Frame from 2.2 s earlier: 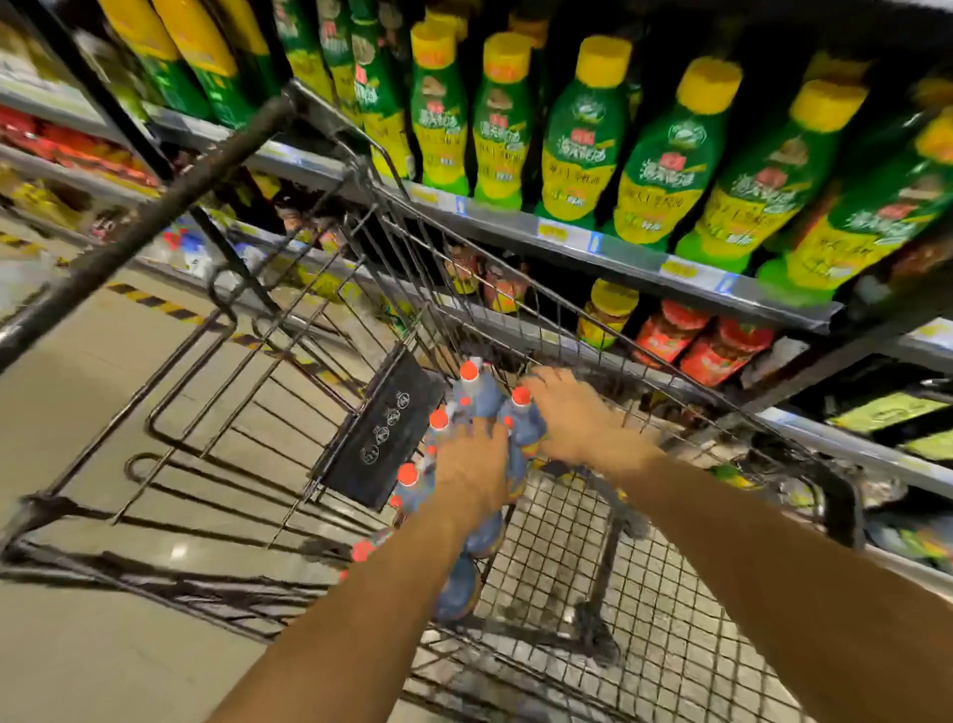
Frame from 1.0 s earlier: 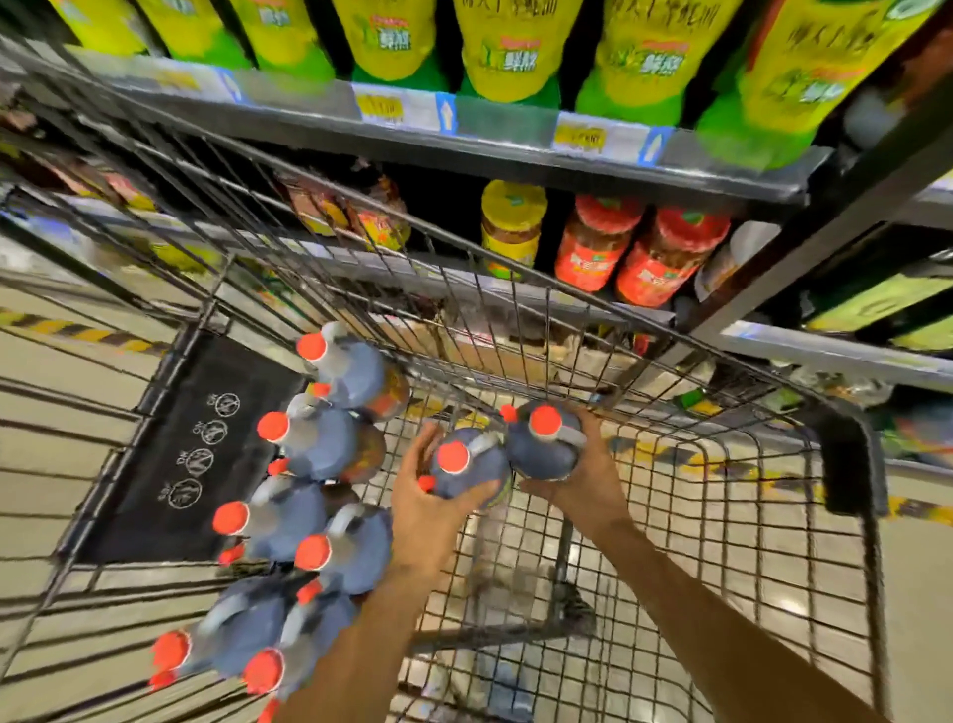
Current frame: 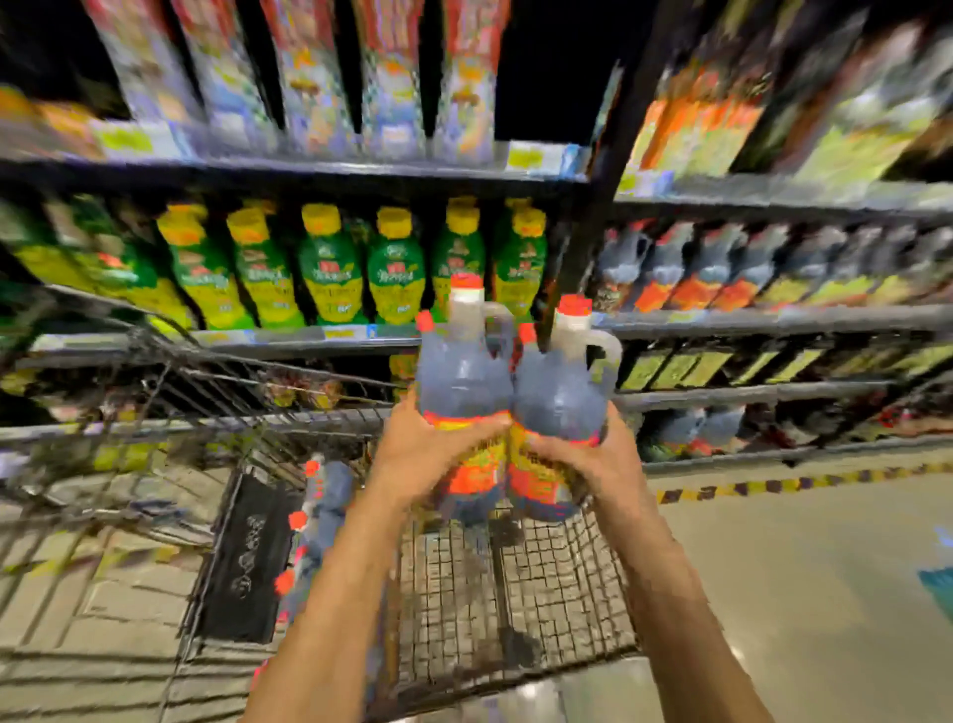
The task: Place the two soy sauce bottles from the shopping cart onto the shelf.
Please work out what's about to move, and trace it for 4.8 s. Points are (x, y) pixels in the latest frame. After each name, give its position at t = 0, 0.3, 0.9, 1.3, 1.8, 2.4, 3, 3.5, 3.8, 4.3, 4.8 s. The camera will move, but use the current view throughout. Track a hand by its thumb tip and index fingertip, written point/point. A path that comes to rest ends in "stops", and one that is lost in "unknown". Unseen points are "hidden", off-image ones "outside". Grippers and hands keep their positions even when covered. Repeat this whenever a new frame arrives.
dark soy sauce jug with red cap: (465, 410) (588, 352) outside outside outside outside outside outside outside (909, 125) (892, 117)
dark soy sauce jug with red cap: (557, 420) (779, 414) outside outside outside outside outside outside outside outside (950, 120)
left hand: (496, 431)/(474, 397) (676, 401)/(602, 313) outside outside outside outside outside outside outside/(941, 125) (927, 140)/(897, 124) (908, 131)/(867, 124)
right hand: (523, 448)/(553, 398) (740, 458)/(751, 346) outside outside outside outside outside outside outside (944, 154)/(934, 125) (932, 142)/(932, 115)

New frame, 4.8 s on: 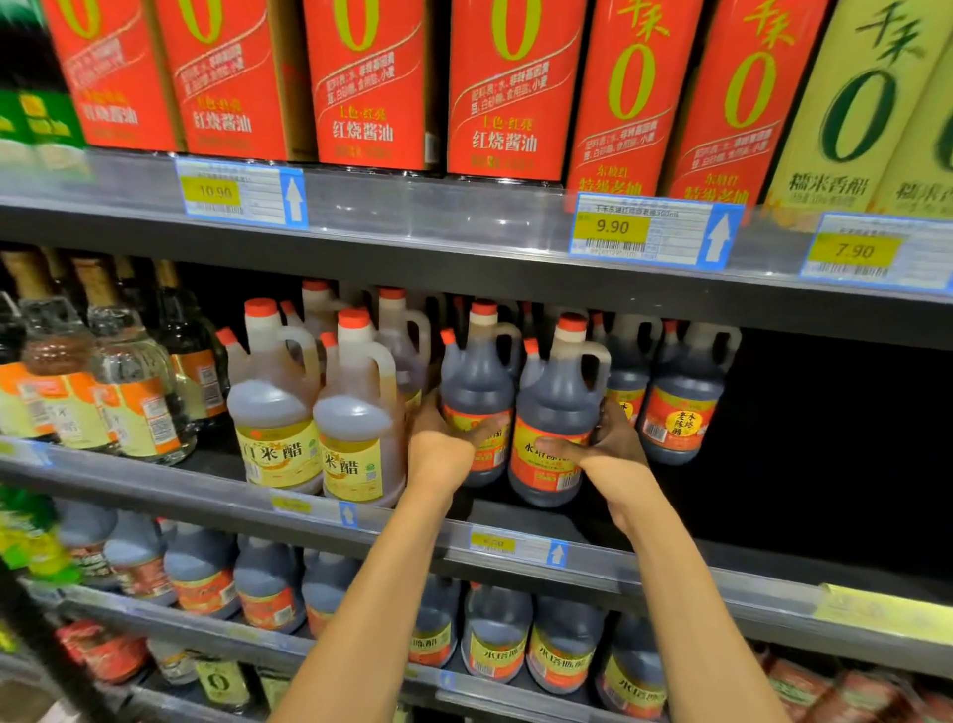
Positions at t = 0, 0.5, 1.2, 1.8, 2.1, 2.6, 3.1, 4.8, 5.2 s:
left hand: (500, 423)/(463, 402) (505, 408)/(459, 402) (555, 505)/(520, 447) outside/(382, 668) outside unknown
right hand: (533, 447)/(561, 404) (523, 423)/(569, 398) (640, 523)/(669, 472) outside/(603, 656) outside unknown

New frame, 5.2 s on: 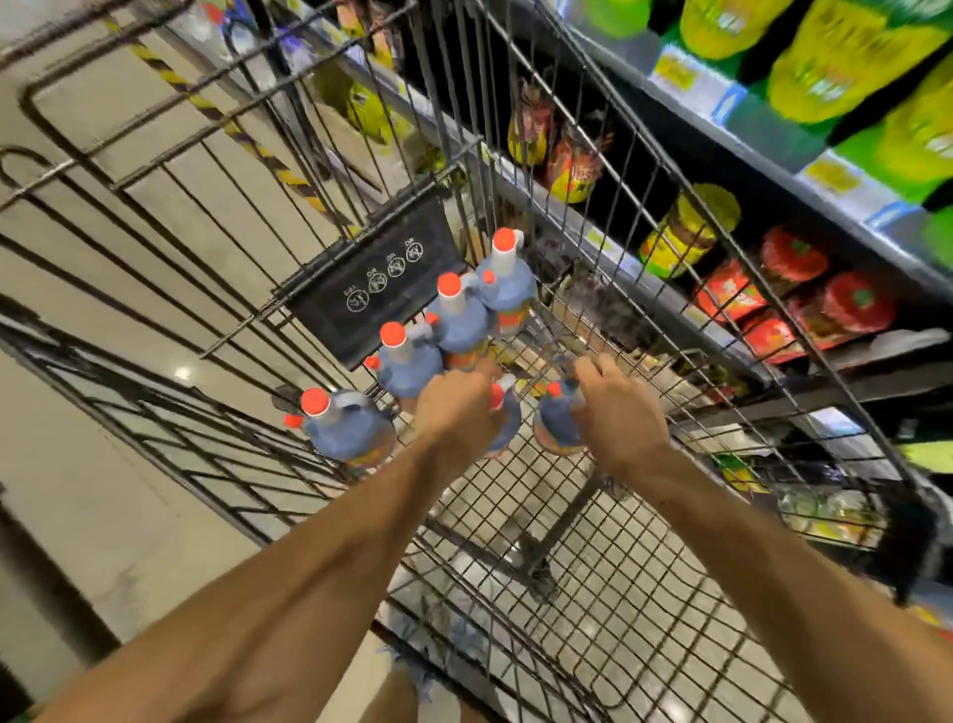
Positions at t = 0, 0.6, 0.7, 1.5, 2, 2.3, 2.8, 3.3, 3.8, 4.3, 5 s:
dark soy sauce jug with red cap: (494, 417) (501, 382) (500, 373) (666, 398) hidden hidden hidden hidden hidden hidden hidden
dark soy sauce jug with red cap: (563, 414) (568, 408) (565, 406) (902, 496) hidden hidden hidden hidden hidden hidden hidden
left hand: (501, 394)/(488, 372) (538, 407)/(508, 356) (535, 409)/(491, 362) (716, 494)/(709, 404) unknown
right hand: (585, 404)/(575, 364) (543, 436)/(581, 380) (543, 429)/(582, 377) (832, 564)/outside unknown

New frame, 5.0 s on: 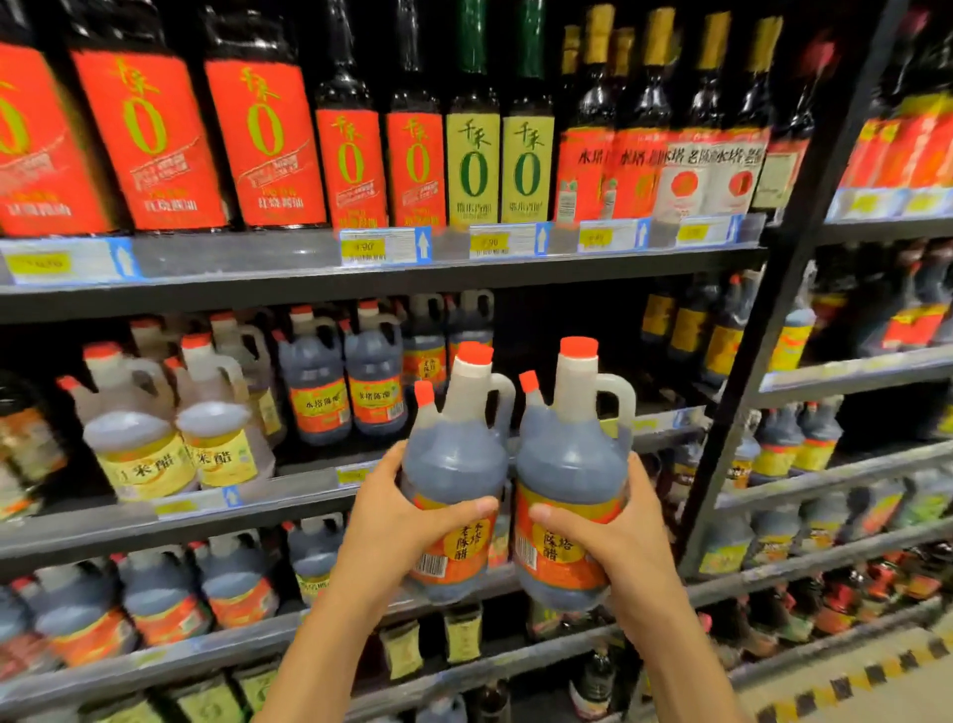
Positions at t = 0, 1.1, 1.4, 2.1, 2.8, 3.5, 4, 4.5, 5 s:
dark soy sauce jug with red cap: (454, 480) (451, 378) (450, 375) (442, 372) (437, 372) (434, 368) stops
dark soy sauce jug with red cap: (570, 484) (522, 360) (519, 361) (502, 364) (494, 362) stops
left hand: (493, 505)/(450, 442) (480, 397)/(441, 364) (480, 389)/(438, 353) (474, 378)/(423, 361) (450, 391)/(415, 383) (436, 388)/(402, 392) (447, 416)/(419, 401) (475, 446)/(437, 409) (412, 564)/(337, 501)
right hand: (537, 517)/(575, 445) (502, 408)/(524, 348) (500, 399)/(515, 352) (490, 395)/(499, 358) (487, 387)/(504, 361) (483, 384)/(499, 364) (505, 399)/(517, 375) (537, 442)/(535, 398) (498, 528)/(471, 451)

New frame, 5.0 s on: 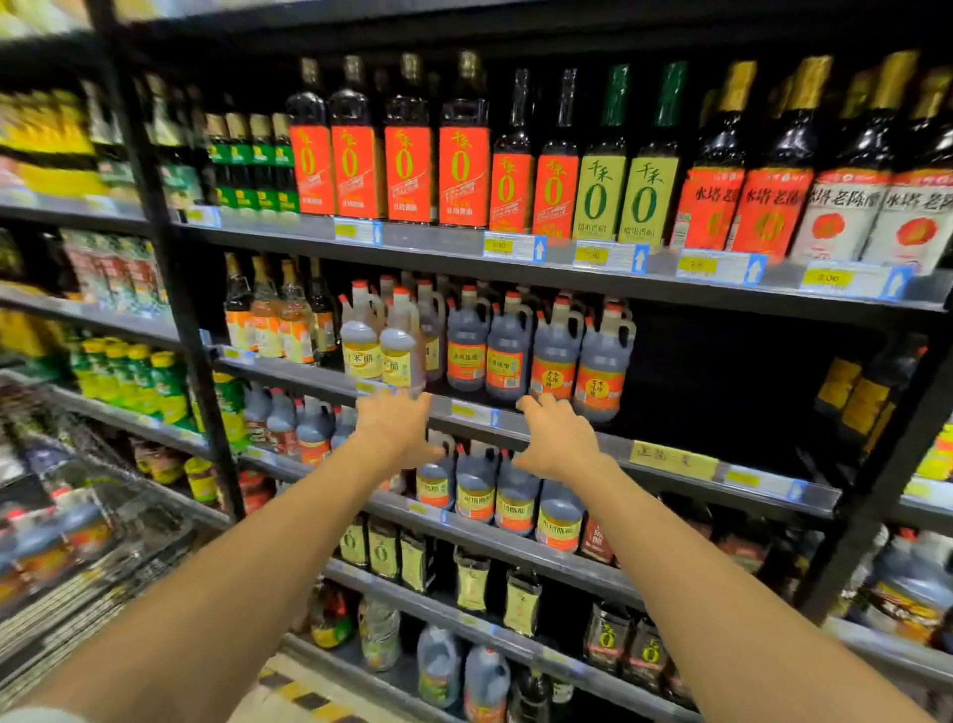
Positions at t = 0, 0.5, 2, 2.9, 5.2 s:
dark soy sauce jug with red cap: hidden hidden (42, 546) (42, 546) (82, 536)
dark soy sauce jug with red cap: hidden hidden (83, 521) (83, 521) (124, 548)
left hand: (448, 447)/(425, 394) (4, 600)/outside outside outside (75, 518)/(77, 519)
right hand: (515, 458)/(523, 403) (137, 560)/(160, 486) outside outside/(30, 467) (79, 550)/(114, 523)

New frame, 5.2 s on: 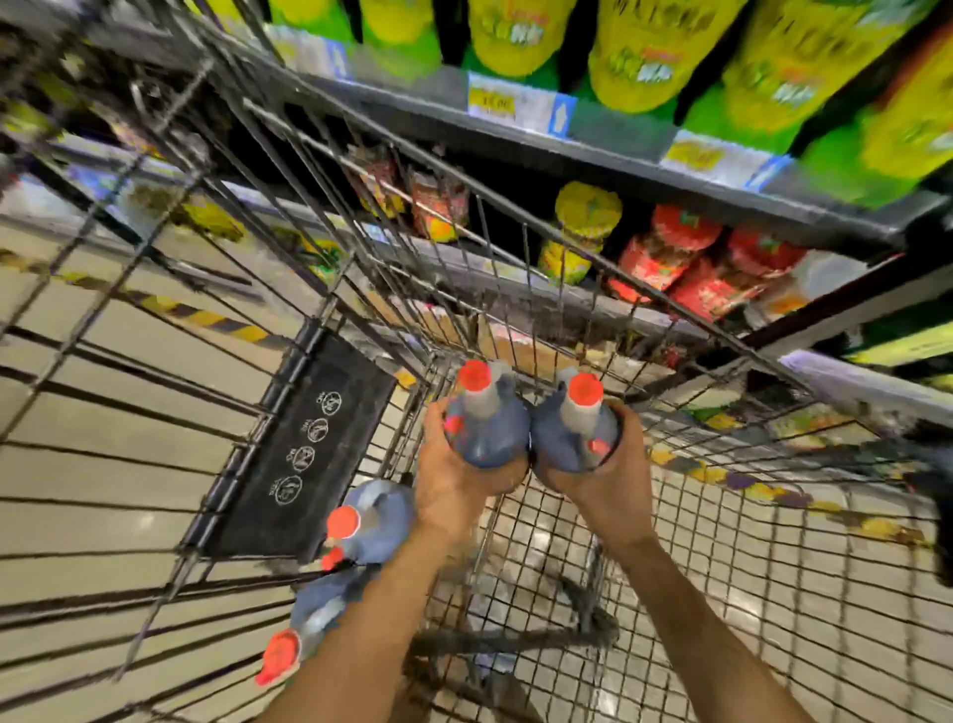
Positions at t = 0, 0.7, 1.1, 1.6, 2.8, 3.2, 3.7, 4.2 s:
dark soy sauce jug with red cap: (485, 422) (343, 591) hidden hidden hidden hidden hidden hidden
dark soy sauce jug with red cap: (575, 429) (768, 585) hidden hidden hidden hidden hidden hidden

